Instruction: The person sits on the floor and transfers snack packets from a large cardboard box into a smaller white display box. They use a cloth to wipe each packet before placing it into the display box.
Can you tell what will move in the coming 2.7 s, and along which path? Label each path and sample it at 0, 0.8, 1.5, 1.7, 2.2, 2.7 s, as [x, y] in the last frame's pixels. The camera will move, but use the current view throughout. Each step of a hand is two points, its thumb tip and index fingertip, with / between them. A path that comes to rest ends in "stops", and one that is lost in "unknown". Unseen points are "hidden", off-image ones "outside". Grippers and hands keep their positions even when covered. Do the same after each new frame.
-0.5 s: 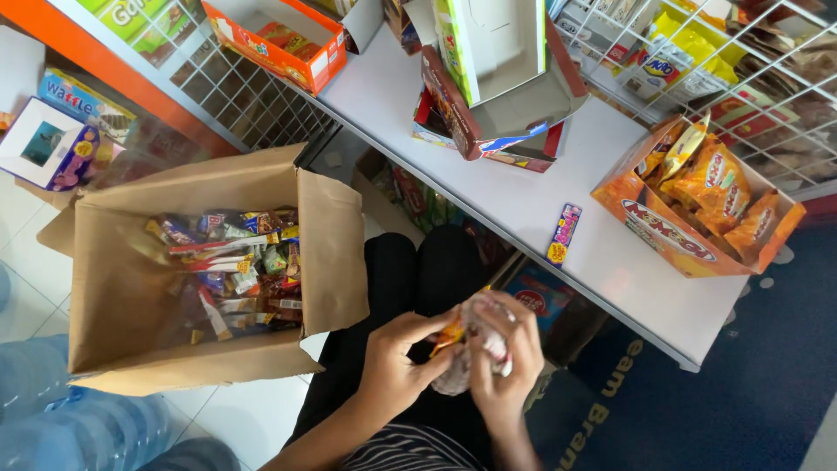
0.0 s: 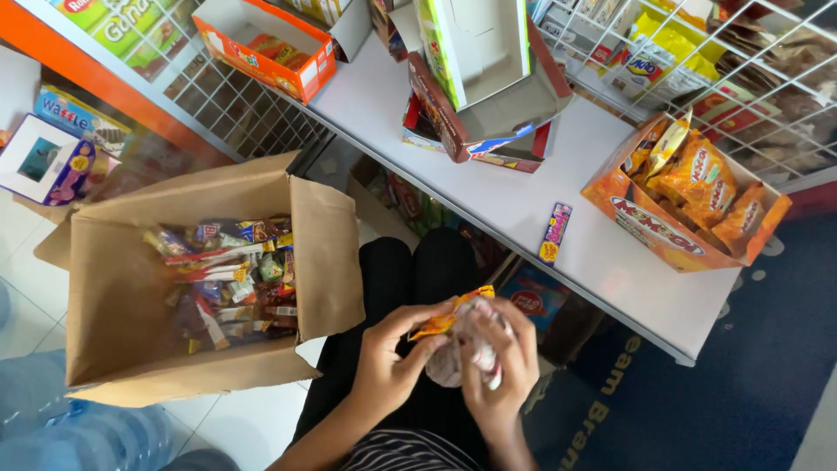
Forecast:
orange snack packet: [451, 314] [432, 308] [456, 308] [559, 265] [702, 205] [693, 203]
checkered cloth: [464, 352] [455, 355] [504, 362] [586, 342] [705, 270] [707, 275]
left hand: [441, 336]/[444, 306] [428, 334]/[434, 289] [446, 321]/[448, 294] [474, 322]/[468, 264] [429, 324]/[433, 290] [414, 319]/[420, 290]
right hand: [471, 337]/[482, 310] [435, 360]/[448, 325] [487, 364]/[486, 326] [577, 327]/[590, 290] [702, 255]/[725, 220] [703, 262]/[724, 226]

